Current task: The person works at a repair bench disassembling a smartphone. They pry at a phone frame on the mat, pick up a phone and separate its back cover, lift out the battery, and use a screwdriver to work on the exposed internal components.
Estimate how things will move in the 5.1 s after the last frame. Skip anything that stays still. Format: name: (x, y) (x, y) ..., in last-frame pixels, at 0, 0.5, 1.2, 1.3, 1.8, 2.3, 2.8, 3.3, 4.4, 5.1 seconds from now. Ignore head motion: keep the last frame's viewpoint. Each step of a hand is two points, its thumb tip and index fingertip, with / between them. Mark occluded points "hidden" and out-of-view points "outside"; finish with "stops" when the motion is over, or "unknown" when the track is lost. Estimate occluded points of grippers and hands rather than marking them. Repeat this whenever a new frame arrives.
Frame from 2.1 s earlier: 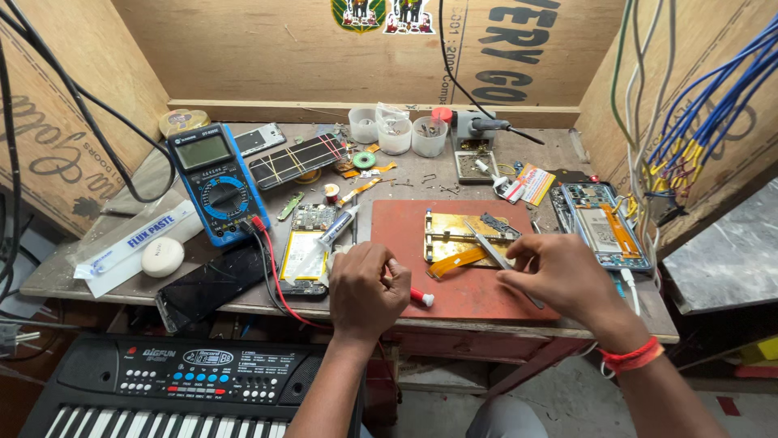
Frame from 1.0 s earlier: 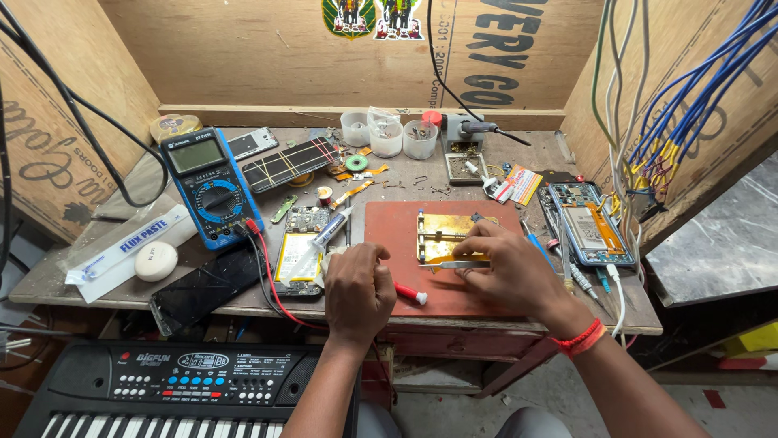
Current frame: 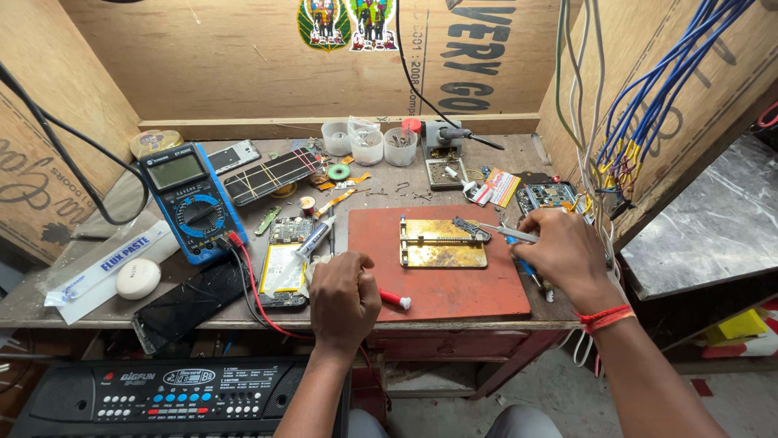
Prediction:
metal tweezers: (511, 232) (484, 229) (354, 239) (337, 232) (291, 224) (401, 238) (456, 228) (434, 214) (402, 233) (394, 244)
orange flex cable: (528, 239) (580, 226) stops
small dark phone component: (470, 229) (466, 223) hidden hidden hidden (289, 229) stops
gold circuit board holder: (442, 243) (442, 243) (442, 243) (442, 243) (442, 243) (442, 243) (438, 242) (424, 230) (385, 206) (385, 206)
left hand: (360, 273)/(365, 267) (363, 273)/(368, 266) (381, 286)/(367, 298) (384, 286)/(376, 294) (389, 287)/(377, 293) (366, 283)/(365, 292) (402, 295)/(384, 292) (398, 290)/(384, 295) (393, 289)/(384, 287) (386, 288)/(379, 290)
right hand: (515, 251)/(525, 231) (490, 241)/(491, 232) (362, 251)/(372, 244) (346, 244)/(351, 236) (304, 231)/(309, 220) (408, 259)/(410, 248) (456, 250)/(460, 225) (442, 221)/(442, 215) (412, 248)/(411, 238) (415, 258)/(419, 254)

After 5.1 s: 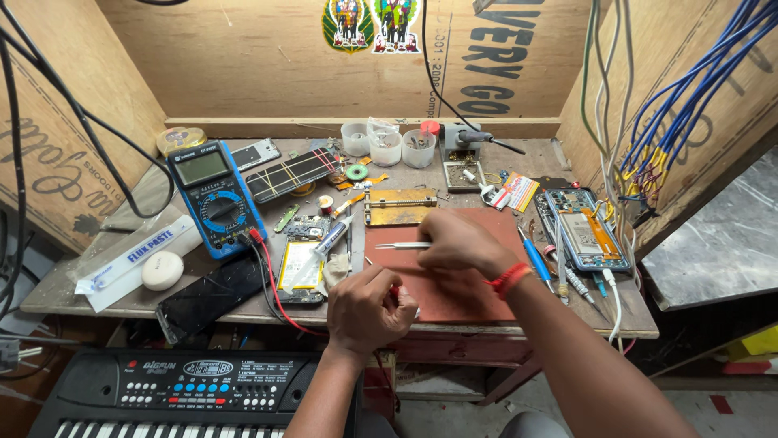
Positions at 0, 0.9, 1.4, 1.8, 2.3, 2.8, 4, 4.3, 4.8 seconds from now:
metal tweezers: (408, 246) (506, 218) (502, 232) (522, 217) (500, 220) (505, 218) (467, 199) (490, 190) (468, 198)
red screwdriver with white cap: (396, 292) (403, 286) (402, 276) (401, 277) (400, 280) (408, 277) stops
left hand: (400, 289)/(394, 290) (406, 288)/(402, 279) (406, 284)/(403, 262) (405, 283)/(401, 263) (409, 283)/(402, 256) (421, 248)/(390, 228) (398, 243)/(387, 247) stops
right hand: (429, 260)/(433, 256) (517, 238)/(507, 217) (528, 260)/(491, 207) (506, 220)/(490, 230) (483, 224)/(480, 239) (484, 215)/(479, 234) (480, 192)/(478, 184) (480, 212)/(491, 173) (480, 216)/(480, 182)

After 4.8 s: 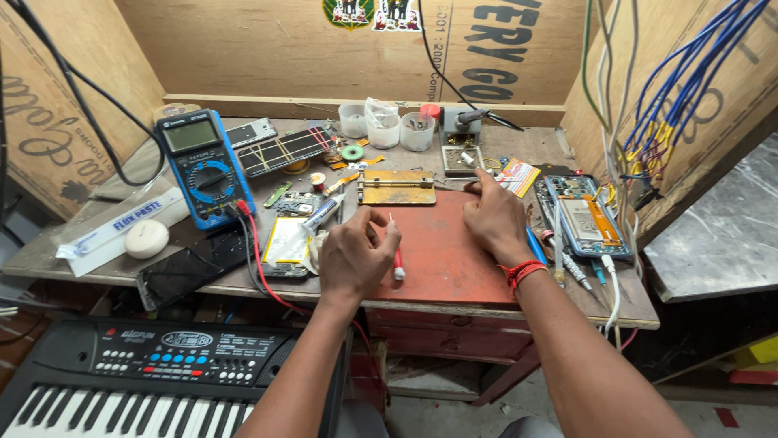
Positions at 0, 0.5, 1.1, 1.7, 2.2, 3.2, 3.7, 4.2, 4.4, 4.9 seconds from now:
red screwdriver with white cap: (397, 258) (397, 258) (417, 220) (464, 208) stops
silver and blue glue tube: (323, 212) (323, 212) (320, 201) (317, 191) (353, 202) stops
opened phone with yellow-edged battery: (288, 237) (288, 237) (288, 237) (288, 237) (288, 237) (307, 234) stops
left hand: (393, 224)/(383, 228) (373, 218)/(376, 214) (352, 198)/(347, 195) (321, 210)/(307, 216) (369, 211)/(341, 221) (339, 250)/(283, 212) (332, 241)/(278, 204) (332, 244)/(286, 214) (329, 226)/(287, 214) (330, 205)/(297, 192)
right hand: (477, 203)/(480, 169) (436, 218)/(428, 213) (426, 221)/(428, 215) (448, 196)/(460, 189) (447, 197)/(455, 196) stops

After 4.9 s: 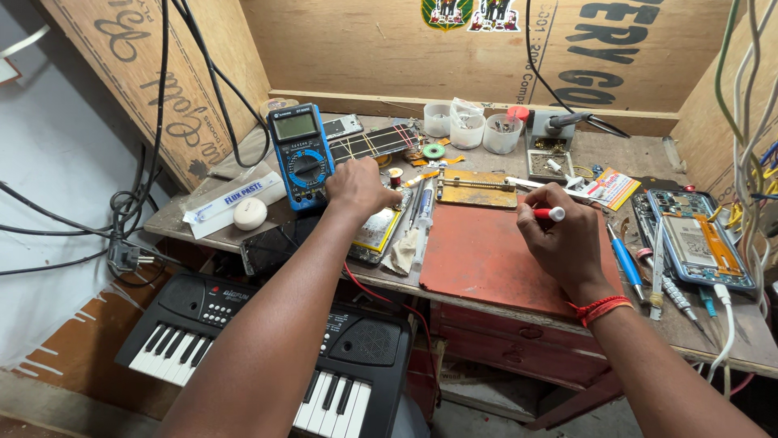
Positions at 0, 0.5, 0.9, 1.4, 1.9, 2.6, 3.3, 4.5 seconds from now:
small dark phone component: (386, 196) (388, 196) (406, 173) hidden hidden hidden hidden (378, 170)
red screwdriver with white cap: (542, 213) (542, 213) (541, 213) (539, 214) (539, 214) (527, 217) (524, 215) (534, 215)
left hand: (402, 200)/(372, 185) (387, 188)/(381, 185) (405, 159)/(404, 151) (418, 169)/(413, 166) (408, 198)/(399, 190) (402, 197)/(395, 190) (395, 190)/(391, 184) (363, 154)/(366, 146)
right hand: (523, 205)/(529, 206) (521, 205)/(528, 206) (520, 206)/(527, 207) (520, 206)/(525, 208) (519, 208)/(524, 209) (509, 210)/(516, 211) (506, 210)/(511, 212) (515, 210)/(520, 208)

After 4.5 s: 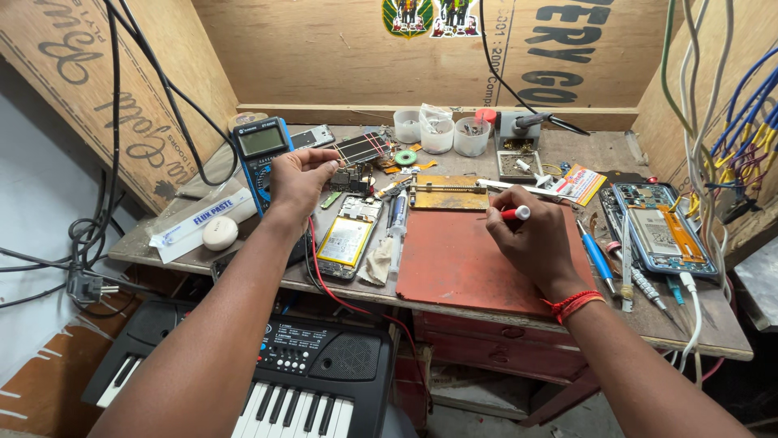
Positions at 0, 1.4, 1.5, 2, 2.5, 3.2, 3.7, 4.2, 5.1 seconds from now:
red screwdriver with white cap: (509, 214) (511, 213) (511, 213) (513, 213) (504, 214) (483, 213) (487, 194) (498, 203) (514, 192)
black smartphone: (225, 264) (225, 264) (225, 264) (225, 264) (225, 264) (225, 264) (225, 264) (225, 264) (272, 256)
left hand: (336, 165)/(338, 156) (350, 198)/(353, 185) (349, 200)/(353, 185) (342, 188)/(351, 183) (400, 201)/(391, 200) (449, 249)/(442, 240) (449, 244)/(441, 243) (451, 239)/(450, 233) (270, 291)/(260, 228)
right hand: (491, 210)/(496, 209) (493, 209)/(498, 208) (493, 209)/(498, 208) (493, 210)/(498, 208) (487, 211)/(492, 209) (468, 210)/(473, 203) (467, 193)/(480, 209) (495, 202)/(499, 205) (500, 189)/(509, 200)

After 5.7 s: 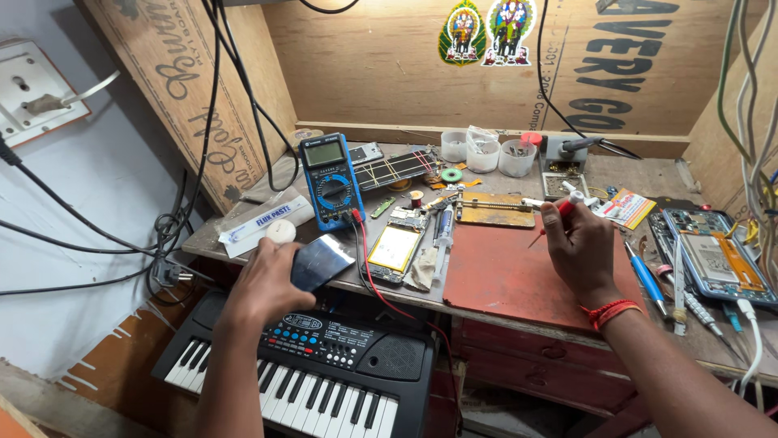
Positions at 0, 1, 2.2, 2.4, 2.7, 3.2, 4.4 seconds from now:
red screwdriver with white cap: (562, 212) (574, 205) (544, 228) (545, 235) (548, 245) stops
black smartphone: (316, 264) (449, 236) (490, 205) (504, 215) (516, 213) (504, 194) (473, 217)
left hand: (309, 308)/(299, 248) (444, 260)/(450, 251) (459, 192)/(503, 199) (474, 198)/(522, 215) (453, 190)/(523, 207) (478, 202)/(476, 200) (469, 198)/(445, 179)
right hand: (546, 206)/(550, 219) (552, 199)/(555, 212) (541, 223)/(554, 220) (532, 216)/(552, 184) (553, 205)/(559, 184) (541, 219)/(557, 210) (505, 258)/(512, 241)

